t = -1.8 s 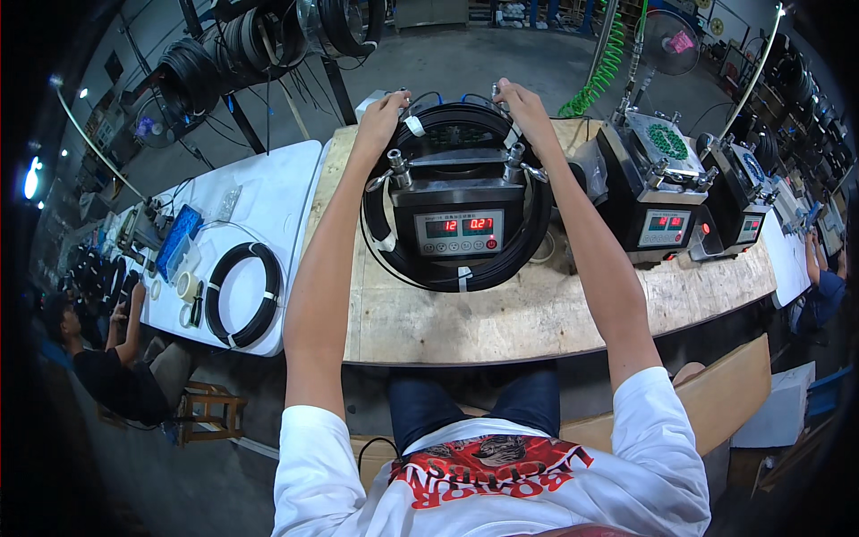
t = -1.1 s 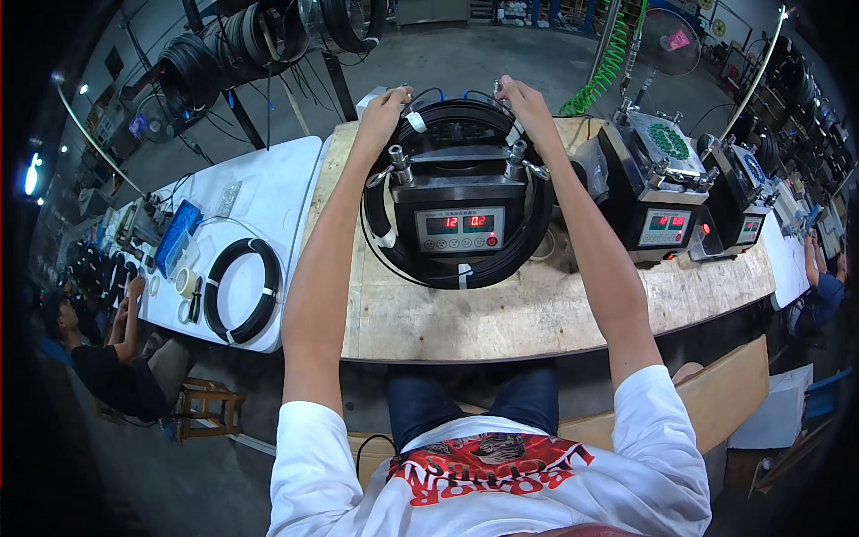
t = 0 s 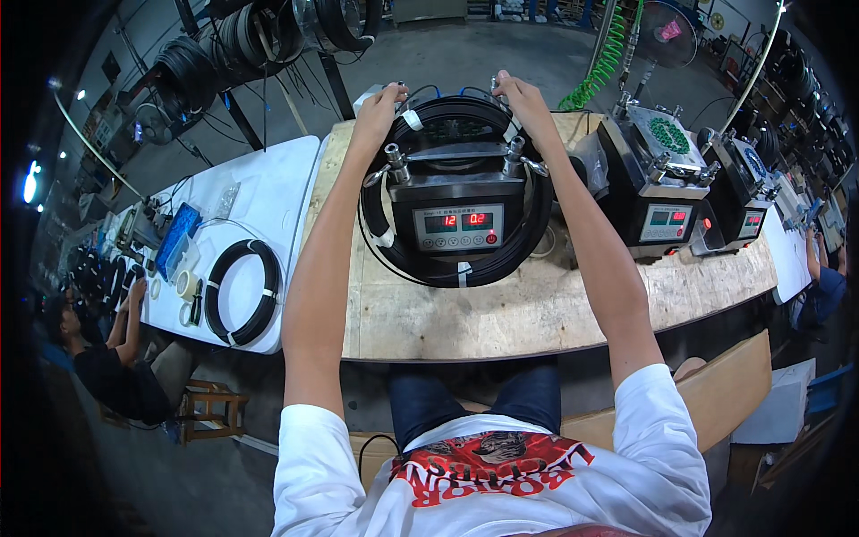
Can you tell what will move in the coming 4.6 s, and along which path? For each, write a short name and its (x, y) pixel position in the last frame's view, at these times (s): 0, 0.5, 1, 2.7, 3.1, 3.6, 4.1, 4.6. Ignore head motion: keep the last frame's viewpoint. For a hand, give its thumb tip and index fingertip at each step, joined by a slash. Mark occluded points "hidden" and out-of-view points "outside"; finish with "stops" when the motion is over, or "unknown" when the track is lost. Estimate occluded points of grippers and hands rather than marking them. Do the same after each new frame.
right hand: (503, 73)/(495, 94) (503, 74)/(496, 90) (511, 68)/(497, 81) (518, 70)/(501, 81) (506, 72)/(509, 88) (505, 74)/(500, 74) (510, 70)/(513, 66) (486, 77)/(501, 69)

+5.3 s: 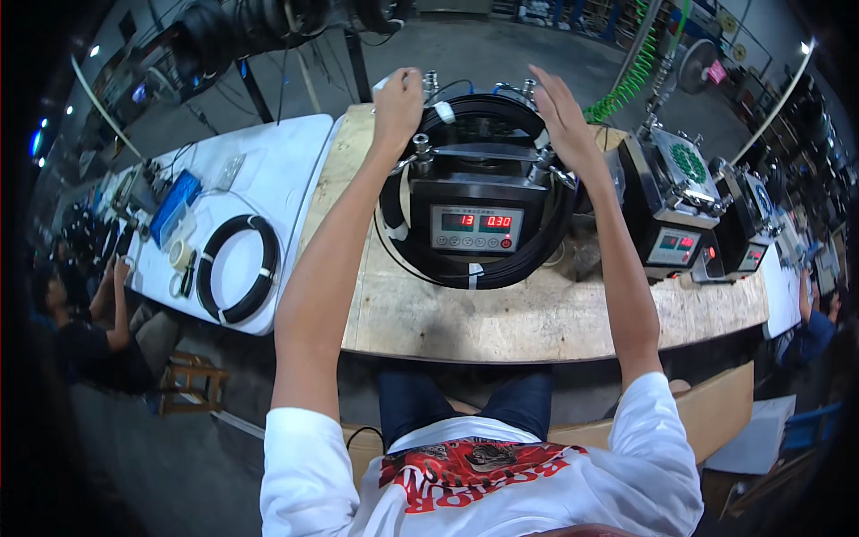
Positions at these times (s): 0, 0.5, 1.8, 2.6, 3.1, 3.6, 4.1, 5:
left hand: (411, 72)/(412, 75) (404, 68)/(410, 75) (428, 60)/(456, 80) (407, 162)/(403, 152) (426, 159)/(422, 155) (451, 172)/(410, 113) stops
right hand: (534, 97)/(529, 73) (528, 131)/(531, 100) (529, 131)/(532, 103) (528, 129)/(531, 100) (531, 128)/(535, 99) (564, 134)/(566, 104) (565, 164)/(573, 175) (542, 176)/(563, 153)

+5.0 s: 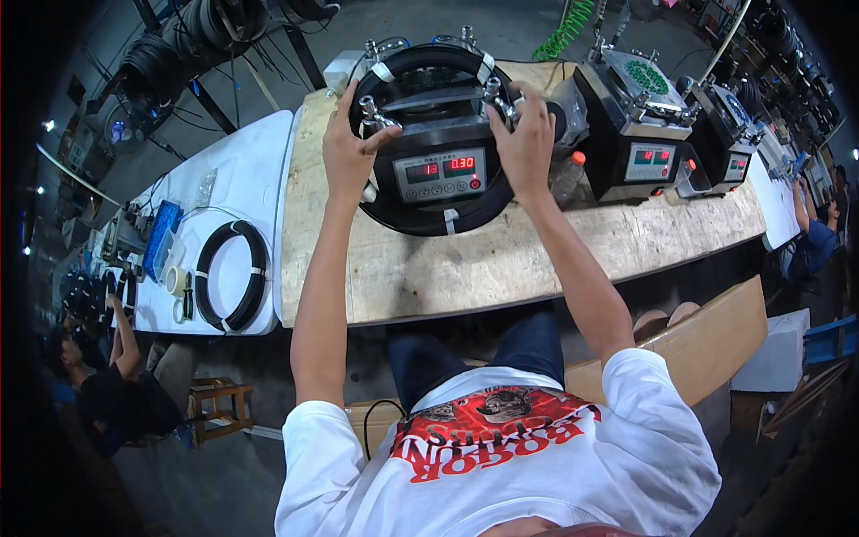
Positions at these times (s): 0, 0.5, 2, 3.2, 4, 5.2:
black cable coil with white tape and blue connectors: (435, 140) (435, 140) (429, 143) (431, 141) (432, 141) (443, 201)
left hand: (406, 130)/(356, 81) (403, 134)/(349, 88) (397, 45)/(401, 35) (277, 101)/(283, 78) (354, 127)/(328, 94) (346, 204)/(328, 183)
right hand: (494, 112)/(509, 85) (440, 96)/(437, 69) (446, 18)/(455, 13) (504, 18)/(499, 5) (496, 125)/(513, 88) (536, 156)/(537, 131)

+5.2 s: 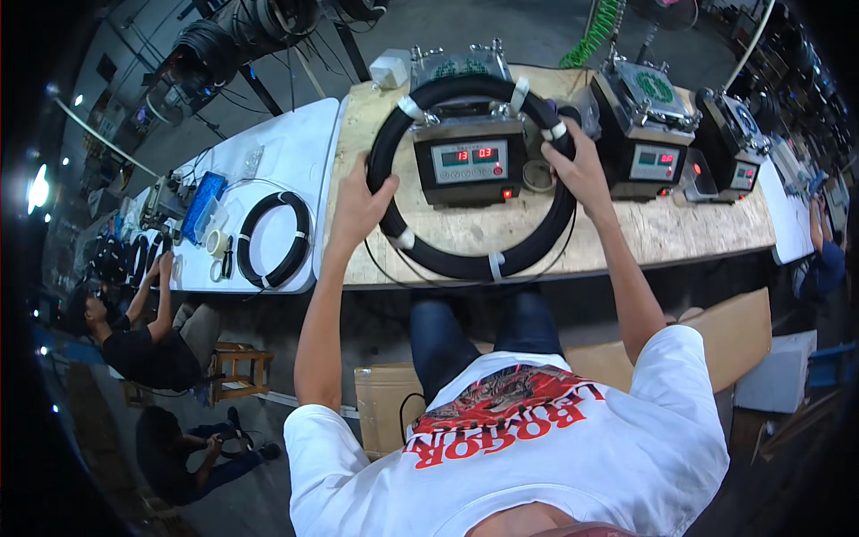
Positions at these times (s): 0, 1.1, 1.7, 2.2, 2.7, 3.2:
black cable coil with white tape and blue connectors: (471, 177) (483, 268) stops
square metal polishing plate with green connector slots: (460, 72) (460, 72) (460, 72) (460, 72) (447, 49) (421, 34)
left hand: (393, 177)/(378, 159) (430, 254)/(411, 248) (430, 243)/(412, 224) (406, 92)/(402, 90) (428, 80)/(422, 66) (406, 75)/(398, 81)
right hand: (547, 149)/(550, 128) (529, 236)/(534, 227) (524, 230)/(532, 207) (511, 75)/(511, 85) (487, 38)/(492, 43) (474, 41)/(471, 41)

